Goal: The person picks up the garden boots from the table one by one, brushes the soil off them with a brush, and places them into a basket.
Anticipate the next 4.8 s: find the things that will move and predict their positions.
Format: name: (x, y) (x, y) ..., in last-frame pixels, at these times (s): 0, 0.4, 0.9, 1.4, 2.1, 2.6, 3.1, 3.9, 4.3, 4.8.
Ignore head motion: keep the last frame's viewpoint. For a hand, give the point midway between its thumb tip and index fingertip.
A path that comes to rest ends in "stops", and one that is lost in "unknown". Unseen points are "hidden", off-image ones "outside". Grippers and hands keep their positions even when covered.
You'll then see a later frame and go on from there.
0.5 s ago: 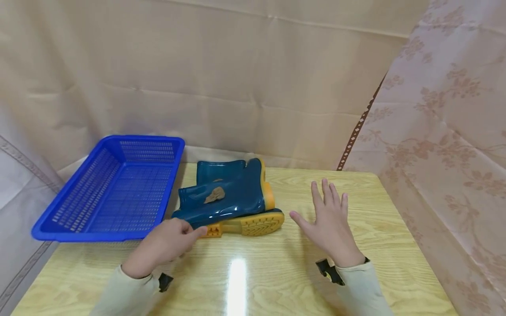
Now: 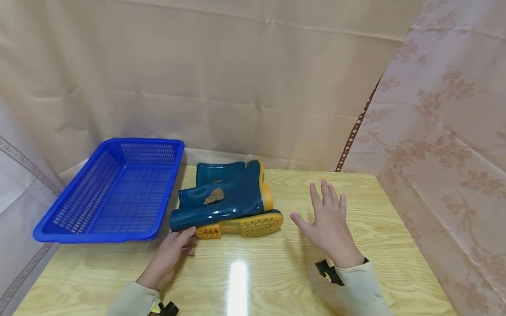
teal rubber boot with yellow sole: (228, 198) (226, 196) (228, 193) (228, 193) (228, 189) (236, 175) (252, 156) (257, 161) (261, 157) (256, 164)
left hand: (197, 227) (191, 210) (196, 207) (187, 196) (194, 192) (202, 160) (241, 125) (251, 152) (253, 140) (236, 156)

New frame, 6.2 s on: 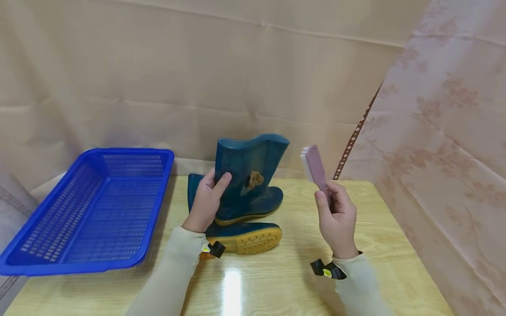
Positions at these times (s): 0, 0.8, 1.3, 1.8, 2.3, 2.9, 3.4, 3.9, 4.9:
pink handled brush: (318, 175) (293, 183) (289, 187) (284, 190) (282, 191) (281, 189) (281, 190) (279, 195) (282, 197)
left hand: (232, 170) (230, 180) (232, 182) stops
right hand: (321, 189) (301, 195) (302, 200) (294, 201) (293, 201) (293, 198) (294, 199) stops

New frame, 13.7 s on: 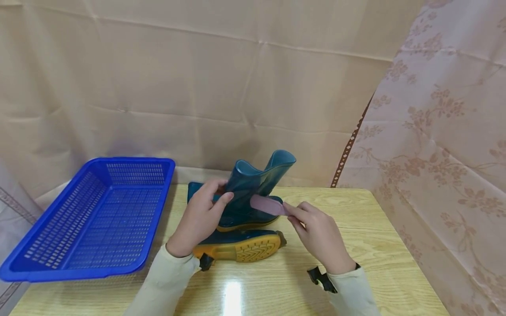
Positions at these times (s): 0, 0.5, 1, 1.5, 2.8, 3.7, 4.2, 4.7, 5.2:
pink handled brush: (277, 208) (266, 208) (278, 208) (266, 207) (274, 208) (273, 206) (269, 211) (275, 209) (268, 211)

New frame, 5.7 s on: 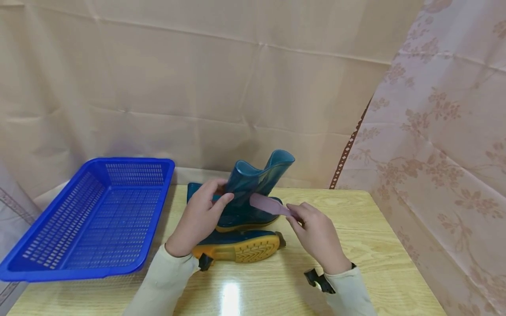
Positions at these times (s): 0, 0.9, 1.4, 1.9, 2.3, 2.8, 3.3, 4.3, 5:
teal rubber boot with yellow sole: (251, 191) (254, 193) (250, 191) (250, 191) (249, 191) (251, 190) (251, 192) (248, 179) (255, 189)
pink handled brush: (276, 208) (265, 213) (278, 208) (269, 207) (277, 206) (279, 199) (282, 198) (289, 196) (288, 196)
left hand: (233, 189) (235, 191) (233, 190) (231, 188) (231, 187) (231, 188) (229, 191) (240, 177) (249, 193)
right hand: (287, 213) (280, 220) (288, 217) (282, 215) (288, 215) (290, 209) (293, 209) (298, 206) (298, 205)

